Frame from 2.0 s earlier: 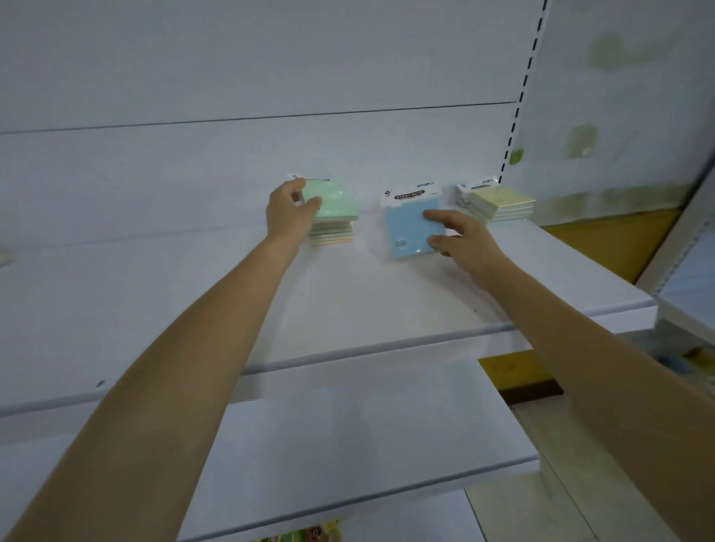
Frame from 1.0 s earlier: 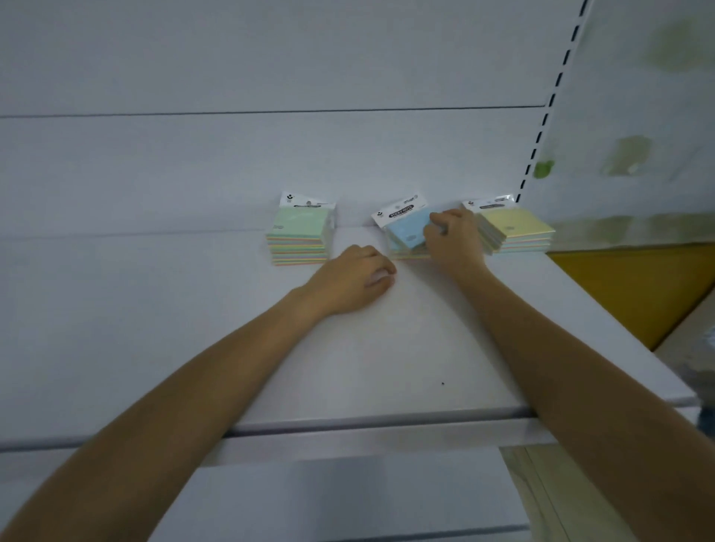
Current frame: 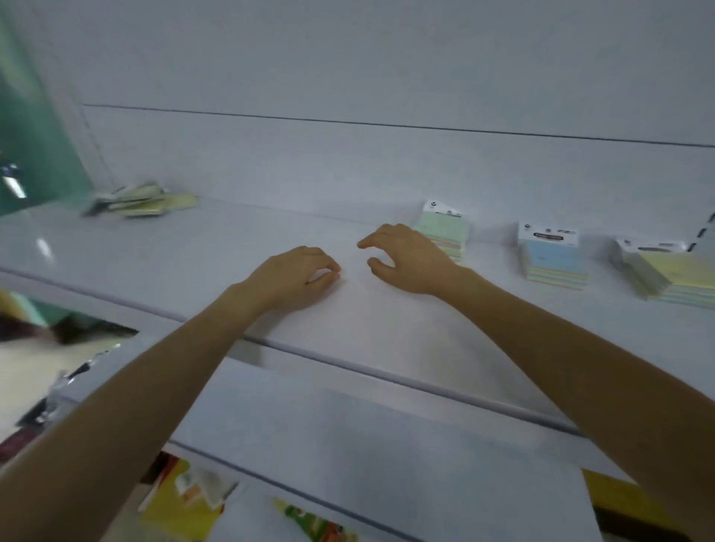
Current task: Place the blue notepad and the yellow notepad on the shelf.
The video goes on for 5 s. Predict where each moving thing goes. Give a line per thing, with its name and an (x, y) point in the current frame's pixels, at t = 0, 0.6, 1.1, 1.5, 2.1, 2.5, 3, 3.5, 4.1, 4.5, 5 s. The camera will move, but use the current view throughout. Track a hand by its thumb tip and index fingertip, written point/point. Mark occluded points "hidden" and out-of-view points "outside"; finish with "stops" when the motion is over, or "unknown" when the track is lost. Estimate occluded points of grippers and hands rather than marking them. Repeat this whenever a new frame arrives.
blue notepad: hidden (76, 197) (76, 197) (97, 198) (74, 166) (82, 157) (139, 173) (259, 206) (417, 205) (529, 227) (563, 247)
yellow notepad: hidden (124, 195) (138, 194) (147, 193) (160, 192) (164, 183) (181, 186) (315, 243) (500, 289) (620, 304) outside
left hand: (336, 270)/(341, 267) (46, 244)/(59, 237) (35, 204)/(53, 196) (85, 195)/(89, 191) (53, 169)/(60, 149) (70, 165)/(76, 146) (126, 175)/(134, 160) (248, 206)/(255, 184) (405, 205)/(407, 178) (520, 224)/(513, 199) (546, 246)/(531, 232)
right hand: (369, 258)/(360, 242) (146, 241)/(153, 233) (165, 188)/(167, 186) (177, 192)/(181, 196) (183, 205)/(192, 184) (203, 189)/(198, 176) (217, 207)/(225, 177) (353, 270)/(369, 234) (542, 318)/(553, 274) (667, 333)/(677, 288) outside

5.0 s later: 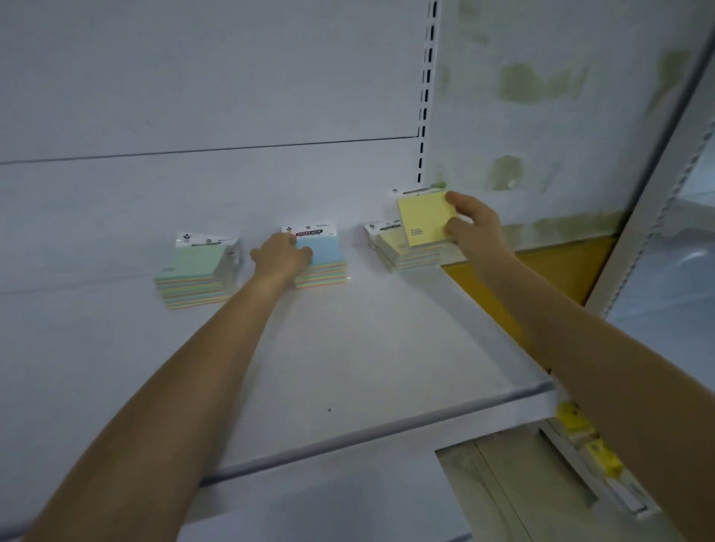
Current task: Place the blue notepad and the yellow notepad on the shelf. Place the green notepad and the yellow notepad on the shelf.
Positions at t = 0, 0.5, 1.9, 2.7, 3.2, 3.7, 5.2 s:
yellow notepad: (428, 217) (410, 232) hidden hidden hidden hidden (367, 239)
green notepad: outside outside outside outside outside outside (158, 245)
yellow notepad: outside outside outside outside outside outside (235, 307)
left hand: (305, 251)/(293, 240) (381, 302)/(379, 295) outside outside outside outside (153, 250)/(149, 224)
right hand: (452, 224)/(447, 195) (428, 230)/(417, 225) outside outside outside outside (276, 314)/(259, 276)

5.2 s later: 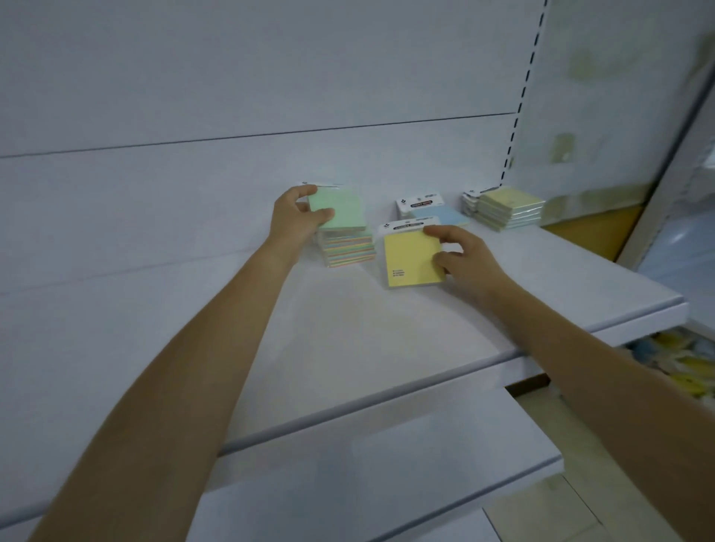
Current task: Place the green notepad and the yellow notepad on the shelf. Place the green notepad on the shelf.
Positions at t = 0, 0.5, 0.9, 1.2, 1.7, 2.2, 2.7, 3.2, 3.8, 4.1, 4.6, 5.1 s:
yellow notepad: (412, 256) (420, 219) (489, 188) (524, 185) (505, 196) (515, 194) stops
left hand: (333, 213)/(317, 192) (336, 217)/(323, 204) (445, 215)/(442, 204) (498, 255)/(488, 247) (504, 267)/(490, 250) (493, 250)/(467, 242) (163, 337)/(166, 325) outside outside outside outside outside
right hand: (445, 260)/(424, 231) (448, 220)/(430, 192) (523, 185)/(506, 166) (554, 176)/(536, 163) (523, 192)/(516, 194) (484, 193)/(470, 184) (203, 302)/(184, 279) outside outside outside outside outside

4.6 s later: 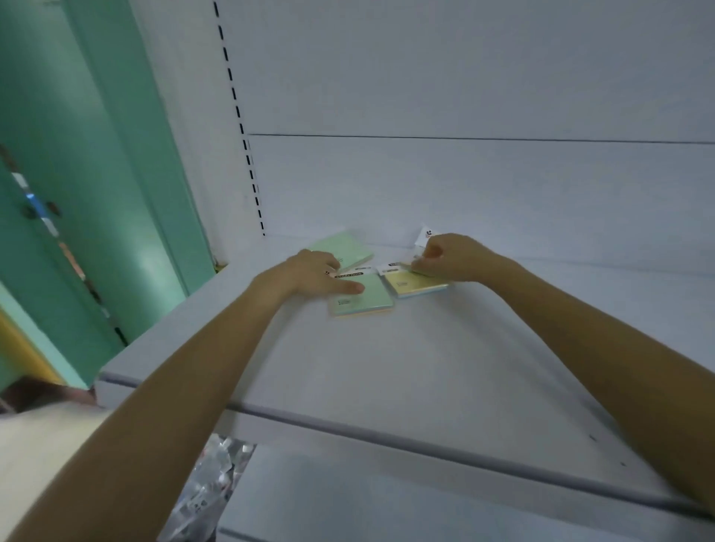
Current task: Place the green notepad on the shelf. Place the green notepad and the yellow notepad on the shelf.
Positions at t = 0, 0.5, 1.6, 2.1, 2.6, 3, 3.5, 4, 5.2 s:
green notepad: (360, 292) (365, 291) (348, 228) (550, 247) outside outside outside hidden hidden
green notepad: (425, 241) (422, 249) (444, 239) (684, 279) outside outside outside outside hidden
left hand: (361, 286)/(339, 266) (372, 291)/(345, 257) (327, 240)/(335, 199) (530, 264)/(541, 220) outside outside outside outside (443, 306)/(422, 292)
right hand: (410, 264)/(424, 268) (413, 272)/(425, 263) (477, 245)/(477, 219) outside outside outside outside outside (519, 303)/(497, 285)

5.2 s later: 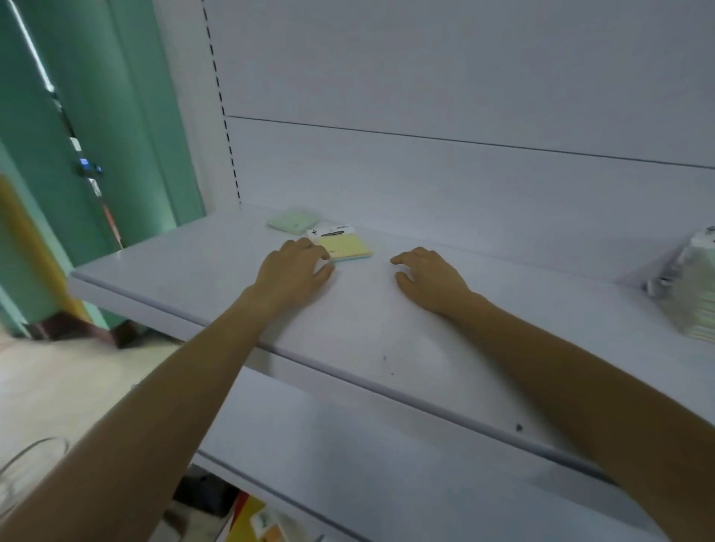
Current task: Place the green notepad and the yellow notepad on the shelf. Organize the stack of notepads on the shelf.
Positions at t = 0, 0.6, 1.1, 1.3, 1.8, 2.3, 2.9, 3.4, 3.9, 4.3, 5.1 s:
green notepad: (294, 220) (301, 219) (318, 222) (325, 225) (362, 239) (489, 264) (700, 278) outside outside outside outside
yellow notepad: (343, 245) (340, 245) (367, 232) (372, 247) (447, 271) (585, 323) outside outside outside outside outside
left hand: (331, 262)/(325, 253) (296, 221)/(283, 215) (305, 233)/(309, 197) (311, 234)/(321, 199) (344, 231)/(363, 210) (467, 257)/(490, 228) (661, 274)/(664, 232) outside outside outside outside
right hand: (400, 271)/(393, 257) (338, 244)/(351, 229) (374, 237)/(371, 229) (390, 244)/(379, 237) (469, 289)/(463, 259) (638, 357)/(621, 310) outside outside outside outside outside

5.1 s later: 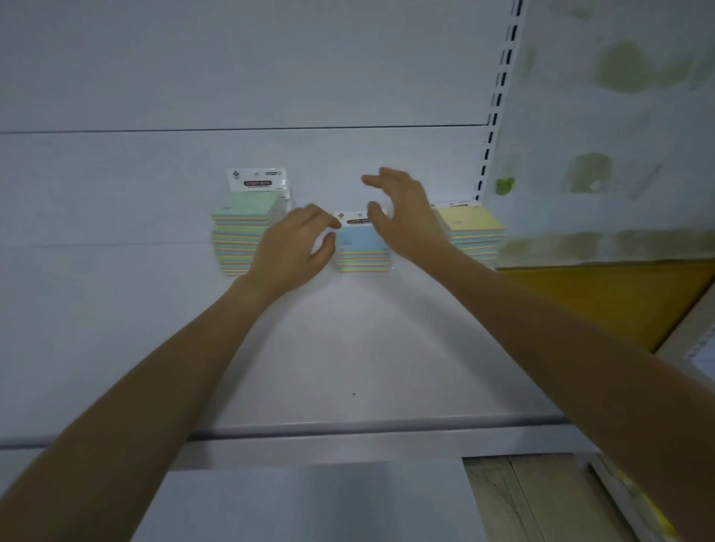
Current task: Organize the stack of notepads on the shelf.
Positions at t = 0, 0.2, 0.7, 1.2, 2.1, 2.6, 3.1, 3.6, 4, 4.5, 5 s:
green notepad: (249, 203) (249, 203) (236, 201) (233, 203) (240, 204) stops
stack of green notepads: (242, 237) (242, 237) (248, 236) (248, 238) (253, 239) stops
left hand: (322, 231)/(325, 225) (229, 222)/(233, 195) (216, 236)/(213, 203) (211, 221)/(218, 205) (228, 238)/(227, 221) (225, 245)/(228, 220) (231, 254)/(232, 237) (234, 268)/(233, 246) (232, 272)/(232, 246) (229, 257)/(234, 245) (222, 250)/(226, 231)
right hand: (365, 208)/(359, 182) (287, 232)/(289, 201) (259, 241)/(268, 213) (261, 223)/(268, 211) (253, 246)/(273, 218) (260, 244)/(273, 222) (265, 260)/(278, 223) (262, 270)/(269, 252) (269, 270)/(269, 253) (268, 255)/(270, 266) (270, 248)/(275, 229)

